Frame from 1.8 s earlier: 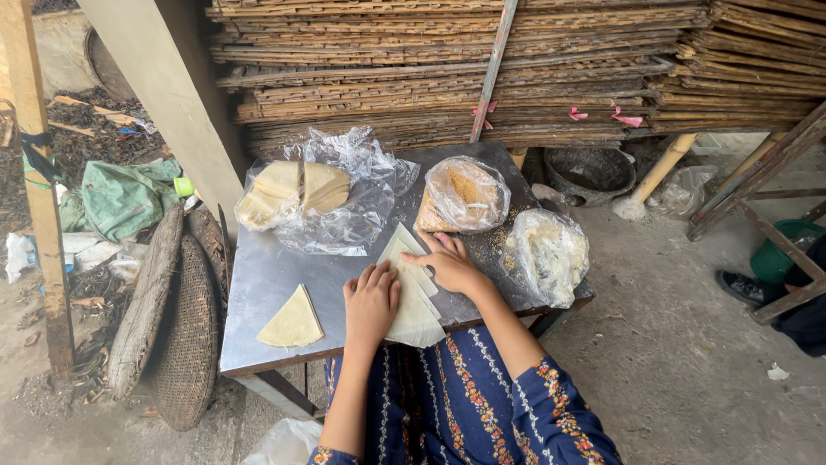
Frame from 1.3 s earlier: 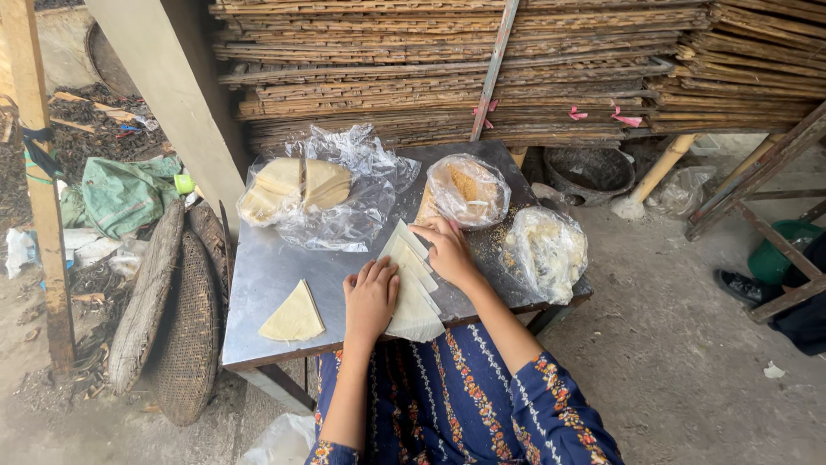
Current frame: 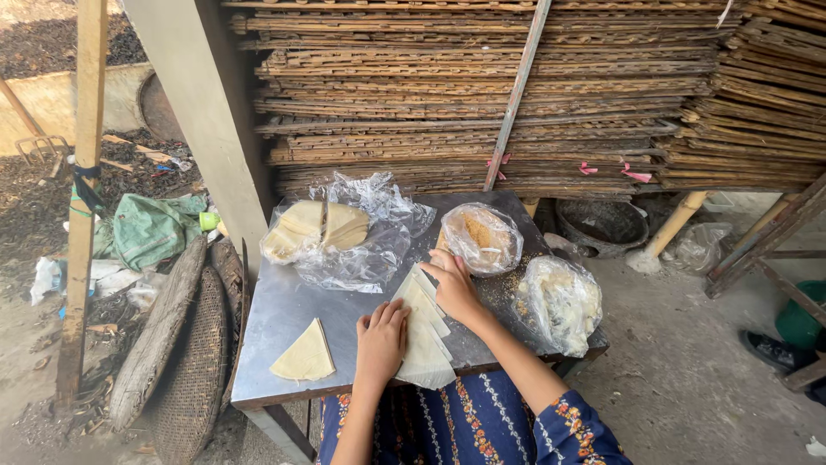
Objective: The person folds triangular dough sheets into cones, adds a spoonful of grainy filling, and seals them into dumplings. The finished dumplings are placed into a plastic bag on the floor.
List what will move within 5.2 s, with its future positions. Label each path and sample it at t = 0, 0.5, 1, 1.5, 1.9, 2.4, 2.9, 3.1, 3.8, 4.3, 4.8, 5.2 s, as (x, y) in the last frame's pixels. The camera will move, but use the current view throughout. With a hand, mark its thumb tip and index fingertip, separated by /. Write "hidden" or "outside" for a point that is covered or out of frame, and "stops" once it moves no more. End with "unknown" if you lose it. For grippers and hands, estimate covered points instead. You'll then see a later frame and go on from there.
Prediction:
clear plastic bag of whitish paste: (561, 302) (561, 302) (561, 302) (561, 302) (561, 302) (561, 302) (561, 302) (561, 302) (561, 302) (561, 302) (546, 287) (543, 292)
right hand: (444, 284)/(419, 265) (433, 296)/(409, 277) (421, 300)/(413, 281) (418, 296)/(412, 283) (410, 285)/(410, 268) (420, 270)/(412, 258) (424, 264)/(413, 271) (430, 279)/(412, 271) (441, 273)/(417, 262) (434, 273)/(416, 263) (546, 283)/(526, 272) (564, 305)/(547, 284)

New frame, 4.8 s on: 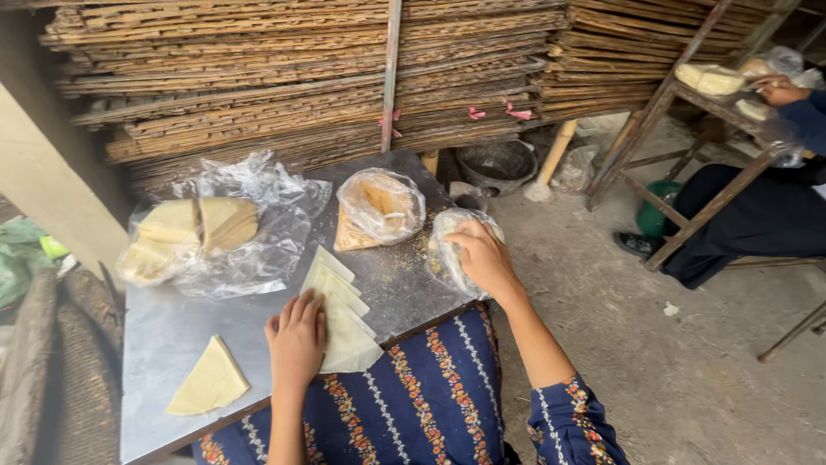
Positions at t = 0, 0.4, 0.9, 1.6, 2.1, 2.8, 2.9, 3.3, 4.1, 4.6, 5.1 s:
left hand: (321, 315)/(318, 299) (320, 315)/(318, 297) (322, 311)/(320, 292) (323, 311)/(320, 293) (322, 311)/(318, 295) (360, 348)/(328, 315) (359, 351)/(327, 318) (360, 352)/(327, 320) (363, 352)/(329, 319) (363, 351)/(330, 319) (356, 348)/(329, 324)
right hand: (466, 246)/(445, 238) (486, 262)/(468, 245) (484, 261)/(452, 242) (479, 275)/(453, 269) (458, 277)/(436, 265) (365, 325)/(352, 300) (368, 330)/(350, 309) (368, 330)/(351, 313) (357, 322)/(340, 308) (352, 297)/(336, 285) (342, 285)/(328, 273)

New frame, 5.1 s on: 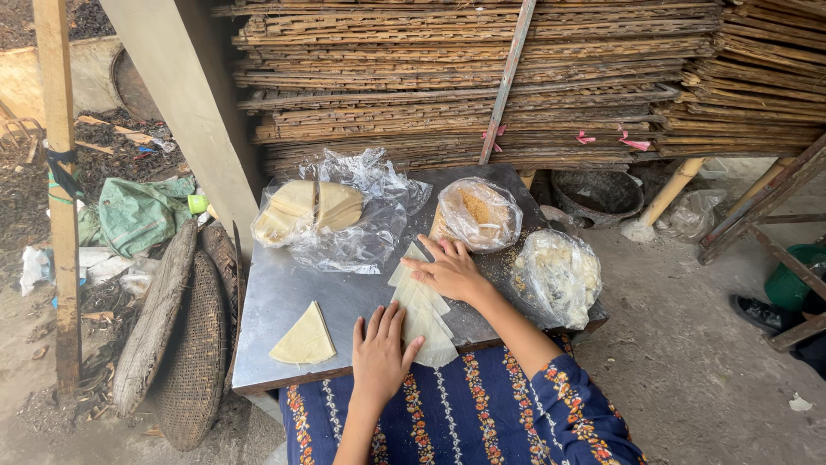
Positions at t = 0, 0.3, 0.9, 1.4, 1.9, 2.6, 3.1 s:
left hand: (421, 336)/(399, 308) (402, 299)/(399, 277) (403, 298)/(398, 277) (401, 296)/(395, 276) (398, 296)/(391, 275) (397, 295)/(390, 274) (390, 322)/(389, 307)
right hand: (414, 275)/(403, 262) (413, 270)/(404, 258) (414, 260)/(412, 243) (489, 312)/(484, 277) (530, 337)/(545, 298) (535, 354)/(558, 316) (564, 332)/(574, 315)

